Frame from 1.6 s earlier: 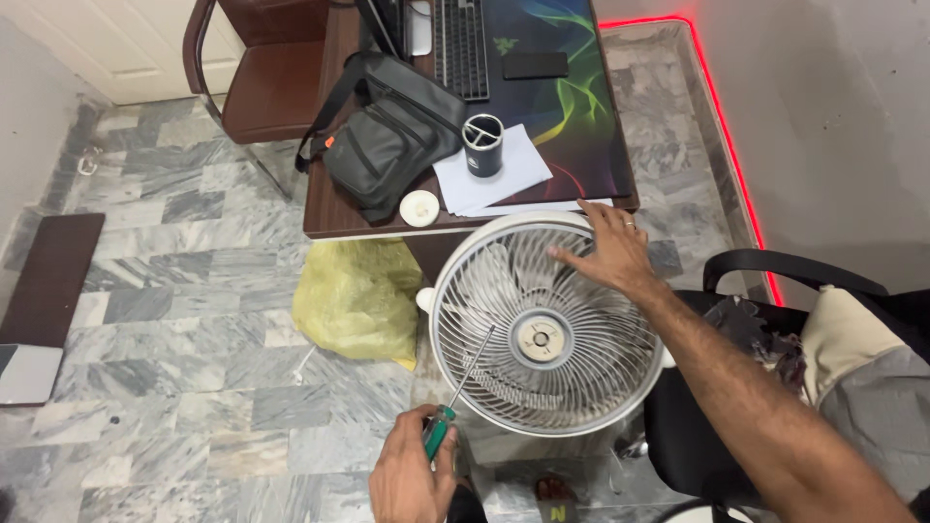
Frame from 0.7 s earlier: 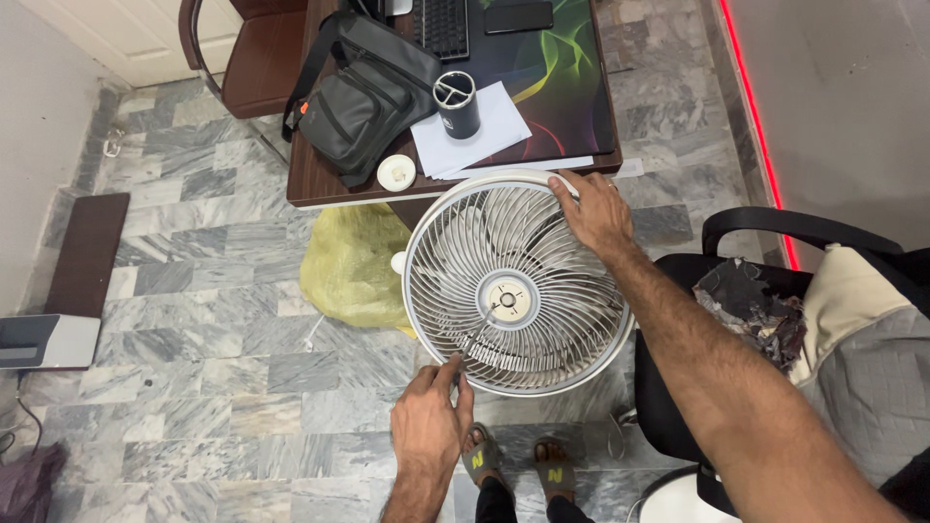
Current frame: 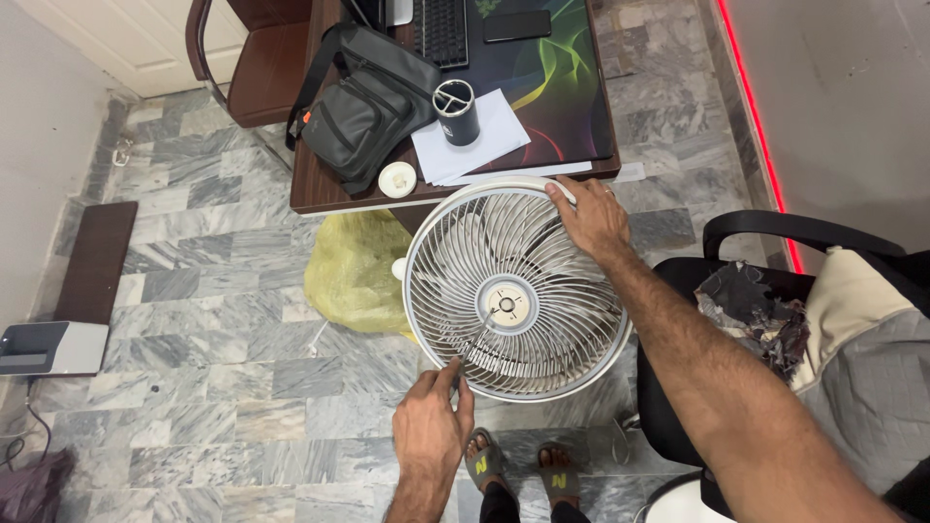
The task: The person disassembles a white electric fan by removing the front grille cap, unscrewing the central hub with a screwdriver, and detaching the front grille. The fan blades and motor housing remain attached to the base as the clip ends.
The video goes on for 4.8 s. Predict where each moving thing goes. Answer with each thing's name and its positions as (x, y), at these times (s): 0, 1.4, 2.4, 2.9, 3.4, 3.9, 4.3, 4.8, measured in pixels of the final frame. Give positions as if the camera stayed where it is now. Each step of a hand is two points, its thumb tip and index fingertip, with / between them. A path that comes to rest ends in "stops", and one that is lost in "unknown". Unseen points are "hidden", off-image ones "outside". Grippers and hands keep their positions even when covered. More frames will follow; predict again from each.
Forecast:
green-handled screwdriver: (465, 359) (470, 337) (476, 327) stops
left hand: (463, 382)/(455, 360) (469, 346)/(452, 360) (466, 362)/(457, 342) (452, 378)/(450, 339) (449, 382)/(439, 348) (453, 370)/(441, 329) (473, 347)/(441, 344) (472, 355)/(444, 357)

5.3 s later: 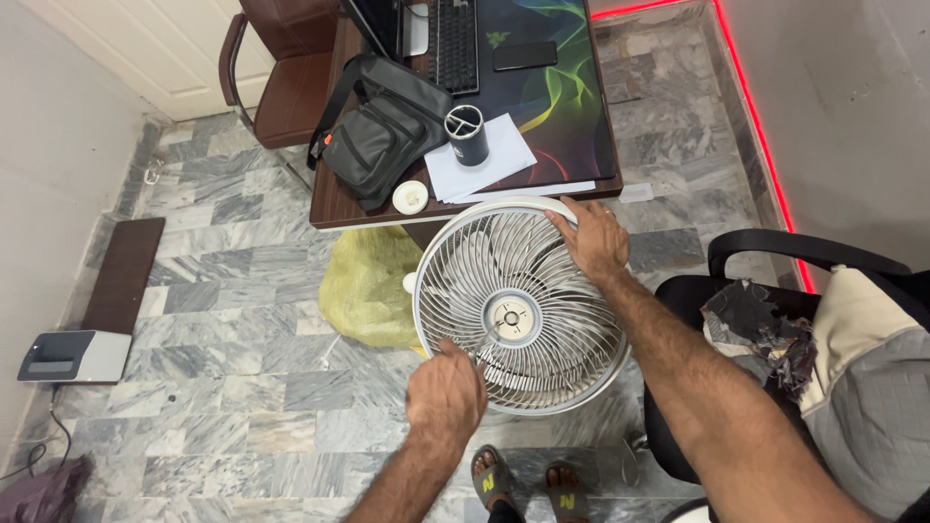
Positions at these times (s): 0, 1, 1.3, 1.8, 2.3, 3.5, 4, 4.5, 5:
left hand: (476, 368)/(441, 346) (474, 379)/(449, 325) (473, 353)/(459, 370) (479, 359)/(452, 358) (482, 366)/(446, 354) (480, 385)/(448, 345) (460, 389)/(453, 351) (451, 380)/(445, 349) (465, 370)/(457, 348)

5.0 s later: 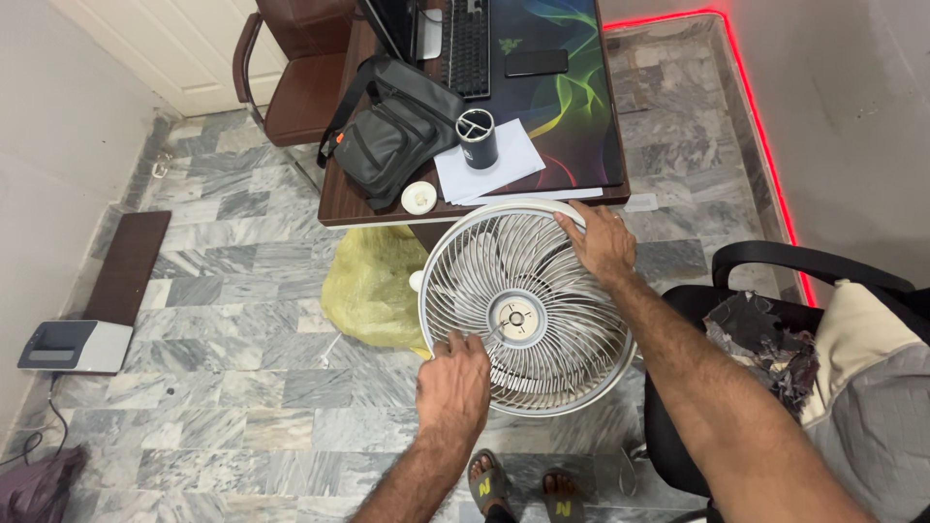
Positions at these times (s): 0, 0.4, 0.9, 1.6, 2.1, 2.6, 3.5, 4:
green-handled screwdriver: (487, 341) (484, 345) (486, 347) (484, 344) (485, 347) (483, 345) (434, 352) (406, 324)
small metal screw: hidden hidden (506, 322) (504, 321) (505, 322) (505, 320) (496, 296) (439, 213)
left hand: (470, 371)/(463, 349) (462, 378)/(456, 354) (467, 390)/(465, 354) (467, 370)/(459, 353) (485, 356)/(462, 351) (483, 363)/(460, 346) (424, 376)/(418, 378) (394, 351)/(405, 351)
right hand: (557, 218)/(574, 205) (554, 220)/(577, 195) (502, 340)/(508, 315) (505, 333)/(509, 319) (506, 332)/(508, 319) (505, 332)/(508, 317) (498, 306)/(495, 299) (444, 224)/(446, 216)

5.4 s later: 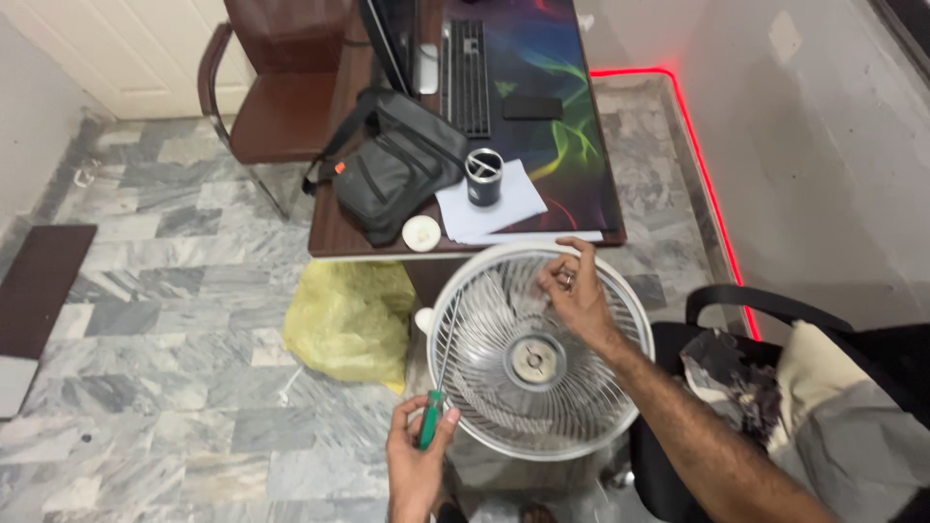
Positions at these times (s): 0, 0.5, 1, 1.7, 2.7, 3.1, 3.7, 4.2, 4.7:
green-handled screwdriver: (437, 386) (500, 420) (506, 418) (507, 412) (510, 420) (502, 414) (501, 412) (503, 411) (514, 397)
left hand: (452, 411)/(433, 399) (497, 445)/(485, 425) (499, 446)/(489, 425) (500, 445)/(492, 418) (509, 448)/(497, 429) (509, 450)/(497, 432) (510, 445)/(499, 427) (513, 442)/(500, 424) (514, 446)/(510, 420)
right hand: (543, 273)/(556, 247) (534, 388)/(527, 320) (526, 383)/(520, 333) (522, 378)/(518, 333) (529, 372)/(519, 374) (513, 376)/(505, 377) (512, 371)/(504, 370) (512, 372)/(505, 373) (522, 362)/(511, 371)

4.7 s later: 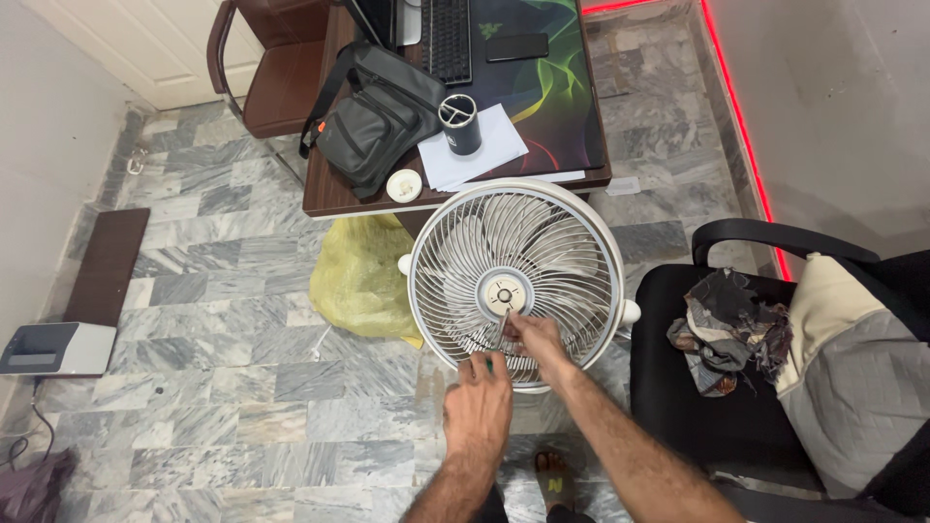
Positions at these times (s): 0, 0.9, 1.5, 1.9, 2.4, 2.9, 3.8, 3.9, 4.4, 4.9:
green-handled screwdriver: (497, 346) (491, 336) (488, 333) (490, 330) (491, 329) (490, 331) (493, 326) stops
left hand: (489, 389)/(484, 364) (484, 375)/(478, 347) (470, 369)/(459, 335) (478, 355)/(468, 343) (467, 361)/(463, 343) (475, 370)/(461, 328) (473, 362)/(473, 333) (466, 361)/(459, 334) (463, 366)/(459, 342) (477, 365)/(478, 336)
right hand: (511, 314)/(502, 323) (509, 327)/(498, 281) stops

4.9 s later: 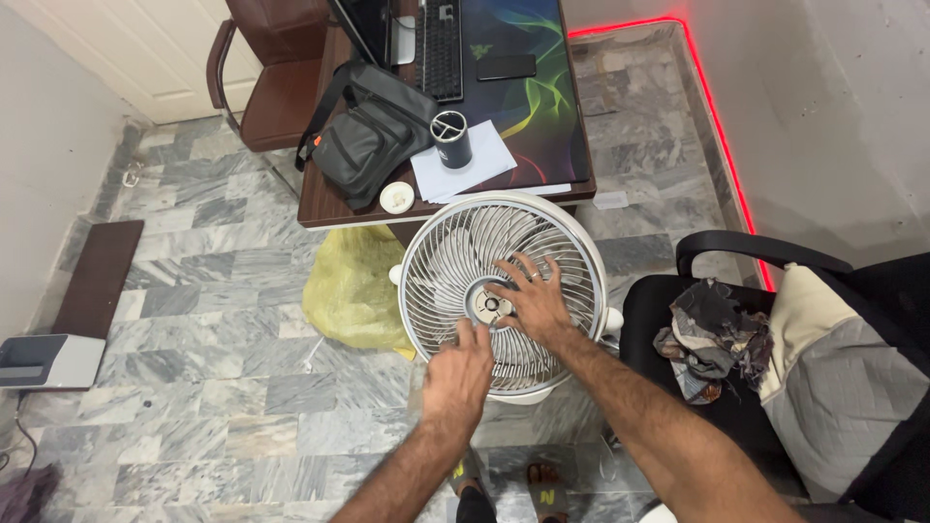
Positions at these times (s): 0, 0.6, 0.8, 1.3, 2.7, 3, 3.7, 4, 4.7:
left hand: (467, 371)/(468, 342) (461, 367)/(459, 340) (475, 347)/(465, 363) (476, 348)/(460, 367) (466, 381)/(459, 348) (477, 366)/(456, 347) (466, 375)/(455, 340) (475, 372)/(451, 341) (464, 357)/(451, 341)

